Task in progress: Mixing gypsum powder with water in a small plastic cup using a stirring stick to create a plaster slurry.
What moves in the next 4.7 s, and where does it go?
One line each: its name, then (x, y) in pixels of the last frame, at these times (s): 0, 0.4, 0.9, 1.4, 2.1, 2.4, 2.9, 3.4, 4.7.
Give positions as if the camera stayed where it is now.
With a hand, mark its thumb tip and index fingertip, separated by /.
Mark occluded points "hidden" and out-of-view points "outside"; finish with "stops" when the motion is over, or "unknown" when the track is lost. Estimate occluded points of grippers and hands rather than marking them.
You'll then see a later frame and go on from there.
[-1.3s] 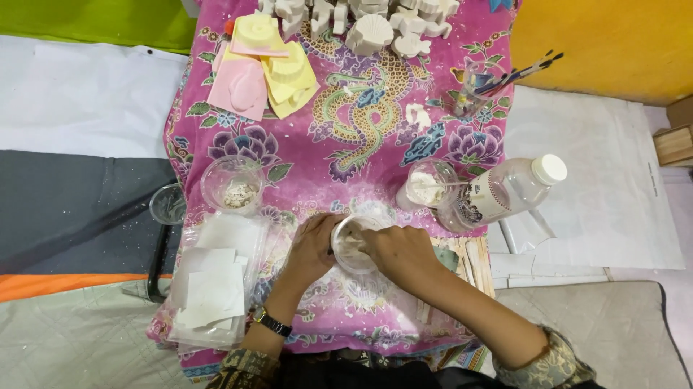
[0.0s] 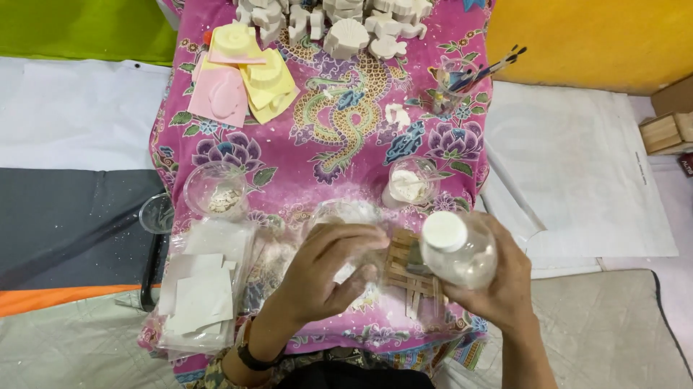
clear plastic water bottle: (463, 255) (408, 285) (388, 276) (389, 265) stops
white bottle cap: (444, 231) (382, 266) (359, 256) (356, 244) (311, 207) (309, 210) (309, 211) (308, 211) (340, 227)
left hand: (373, 271)/(383, 244) (371, 281)/(378, 245) (358, 243)/(340, 245) (331, 249)/(372, 230) (309, 214)/(310, 193) (308, 216)/(312, 197) (307, 219)/(309, 197) (307, 219)/(310, 199) (339, 239)/(343, 214)
right hand: (439, 279)/(473, 216) (406, 322)/(409, 247) (390, 311)/(399, 239) (388, 298)/(401, 227) (393, 295)/(404, 225) (398, 293)/(405, 226) (400, 292)/(406, 224) (403, 291)/(406, 224) (390, 293)/(405, 225)

